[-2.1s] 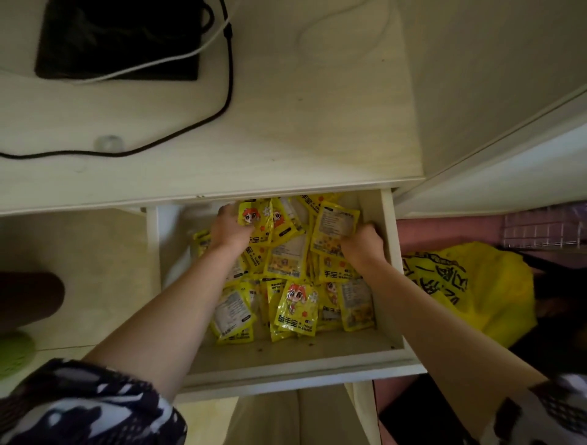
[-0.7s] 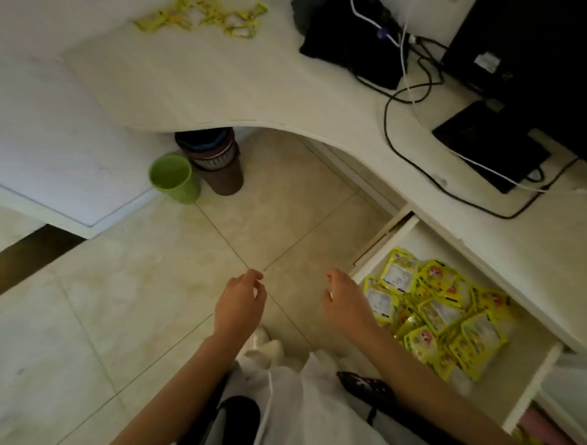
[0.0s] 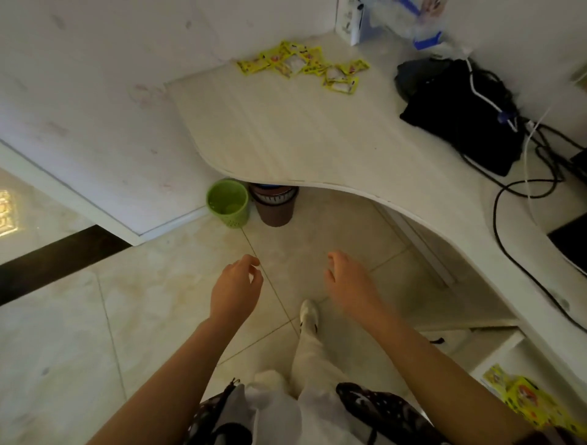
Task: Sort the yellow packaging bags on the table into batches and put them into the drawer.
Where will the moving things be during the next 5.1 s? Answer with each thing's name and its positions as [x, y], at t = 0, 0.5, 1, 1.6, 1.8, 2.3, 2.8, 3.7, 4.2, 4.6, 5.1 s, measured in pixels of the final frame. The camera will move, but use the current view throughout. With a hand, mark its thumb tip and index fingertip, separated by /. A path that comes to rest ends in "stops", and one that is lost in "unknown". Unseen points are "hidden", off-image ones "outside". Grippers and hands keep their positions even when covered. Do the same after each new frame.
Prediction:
bunch of yellow packets: [253, 64] [253, 64] [253, 64] [253, 64] [253, 61] [259, 72] [253, 86] [277, 65] [275, 72] [276, 64] [291, 76]
bunch of yellow packets: [354, 67] [354, 67] [354, 67] [354, 67] [354, 67] [346, 73] [352, 74] [316, 59] [316, 58] [335, 57] [342, 68]
left hand: [257, 267]/[257, 260] [268, 174]/[267, 171] [259, 103]/[258, 102] [253, 69]/[252, 70] [253, 63]/[250, 61] [253, 63]/[252, 63] [257, 81]/[249, 72] [279, 57]/[273, 51] [275, 64]/[269, 59] [279, 58]/[270, 48] [295, 67]/[286, 66]
right hand: [328, 267]/[329, 255] [329, 167]/[329, 161] [327, 101]/[328, 98] [335, 76]/[338, 74] [343, 65]/[345, 62] [353, 65]/[348, 58] [357, 64]/[360, 61] [310, 47]/[320, 54] [312, 44]/[326, 46] [334, 48]/[336, 50] [344, 62]/[346, 58]

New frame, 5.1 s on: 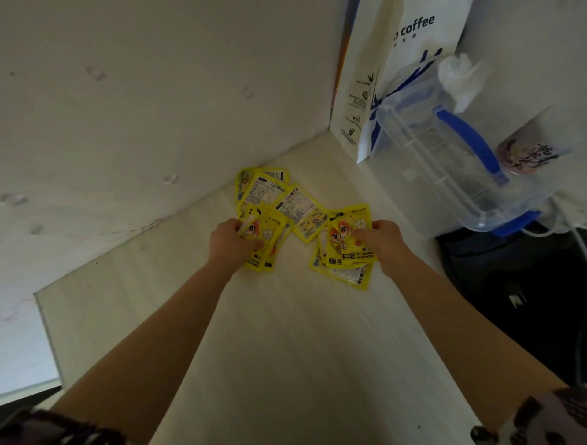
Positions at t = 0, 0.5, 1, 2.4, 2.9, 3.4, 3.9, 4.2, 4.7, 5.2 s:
bunch of yellow packets: [261, 238] [257, 241] [247, 297] outside outside outside outside outside outside outside
bunch of yellow packets: [348, 237] [346, 235] [361, 271] outside outside outside hidden hidden hidden outside
left hand: [264, 243]/[250, 235] [261, 243]/[246, 235] [253, 295]/[239, 290] outside outside outside outside outside outside outside
right hand: [351, 234]/[356, 234] [344, 229]/[353, 229] [361, 265]/[371, 260] outside outside outside unknown

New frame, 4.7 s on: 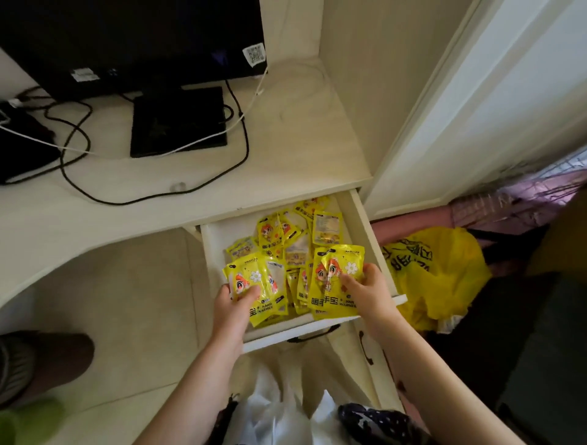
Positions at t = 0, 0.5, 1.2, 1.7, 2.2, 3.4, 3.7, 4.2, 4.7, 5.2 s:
bunch of yellow packets: [256, 286] [248, 253] [242, 233] [242, 232] [242, 232] hidden hidden hidden hidden hidden
bunch of yellow packets: [336, 280] [313, 232] [291, 219] [288, 219] [288, 219] hidden hidden hidden hidden hidden
left hand: [259, 285]/[250, 282] [252, 253]/[247, 252] [242, 244]/[239, 241] [254, 272]/[250, 267] [220, 355]/[217, 343] outside outside outside outside outside
right hand: [341, 271]/[348, 265] [310, 231]/[312, 231] [312, 222]/[306, 222] [321, 242]/[312, 248] [275, 298]/[270, 291] outside outside outside outside outside

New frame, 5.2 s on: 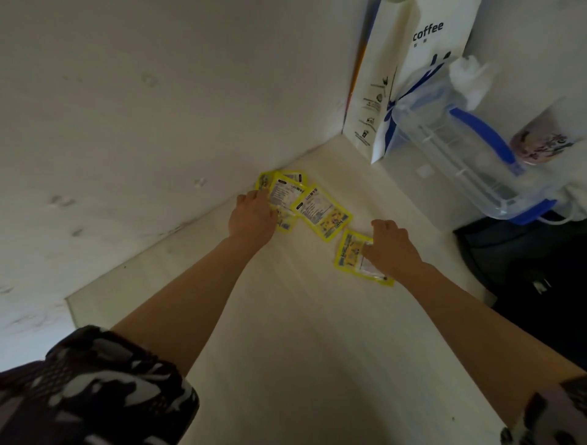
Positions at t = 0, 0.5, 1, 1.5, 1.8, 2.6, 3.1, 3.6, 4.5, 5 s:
bunch of yellow packets: [283, 197] [282, 202] [283, 192] [290, 191] [293, 200] [293, 317] [278, 412] outside outside outside
bunch of yellow packets: [363, 258] [362, 262] [356, 270] [319, 214] [321, 223] [360, 316] [345, 438] outside outside hidden
left hand: [270, 210]/[263, 193] [285, 220]/[263, 192] [270, 198]/[271, 179] [284, 193]/[275, 176] [280, 204]/[280, 184] [298, 323]/[282, 306] [283, 426]/[272, 402] outside outside unknown
right hand: [367, 247]/[376, 227] [361, 249]/[366, 242] [350, 260]/[358, 254] [319, 202]/[330, 193] [326, 212]/[338, 202] [367, 304]/[386, 307] [360, 442]/outside outside unknown

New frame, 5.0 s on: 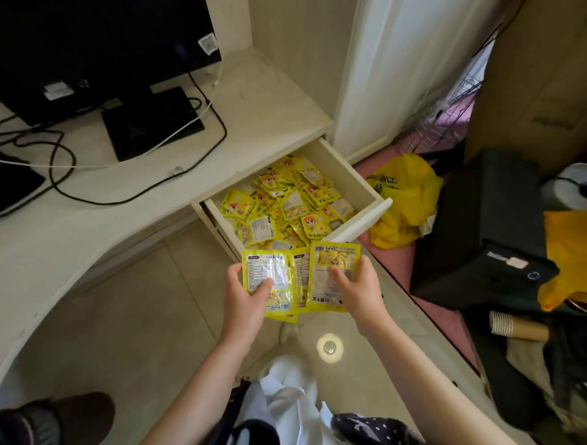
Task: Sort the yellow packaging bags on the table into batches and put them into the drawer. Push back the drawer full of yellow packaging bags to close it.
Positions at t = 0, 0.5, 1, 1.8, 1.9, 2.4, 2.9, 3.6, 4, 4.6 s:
bunch of yellow packets: [269, 283] [271, 219] [274, 213] [282, 224] stops
bunch of yellow packets: [330, 277] [317, 206] [308, 196] [305, 201] stops
left hand: [269, 280]/[252, 266] [272, 208]/[255, 199] [275, 199]/[254, 204] [273, 230]/[265, 233] [275, 234]/[266, 236] [294, 240]/[292, 237] [303, 278]/[305, 283] [298, 264]/[299, 265] [297, 259]/[295, 259] [278, 234]/[275, 235]
right hand: [332, 263]/[341, 262] [317, 186]/[327, 188] [303, 179]/[309, 173] [314, 186]/[310, 190] [320, 186]/[316, 190] [340, 181]/[333, 182] [367, 215]/[364, 219] [358, 217]/[357, 218] [355, 216]/[355, 214] [336, 194]/[336, 194]

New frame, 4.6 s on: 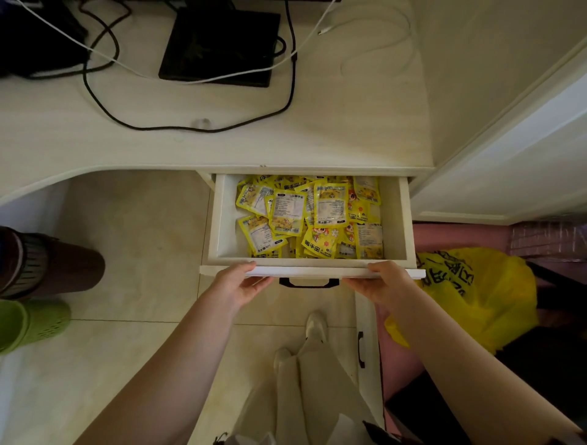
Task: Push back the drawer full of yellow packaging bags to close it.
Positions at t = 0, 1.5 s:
white wooden drawer with black handle: [312, 223] [307, 189]
left hand: [261, 266]/[257, 265] [262, 188]/[250, 185]
right hand: [362, 268]/[366, 264] [350, 185]/[352, 179]

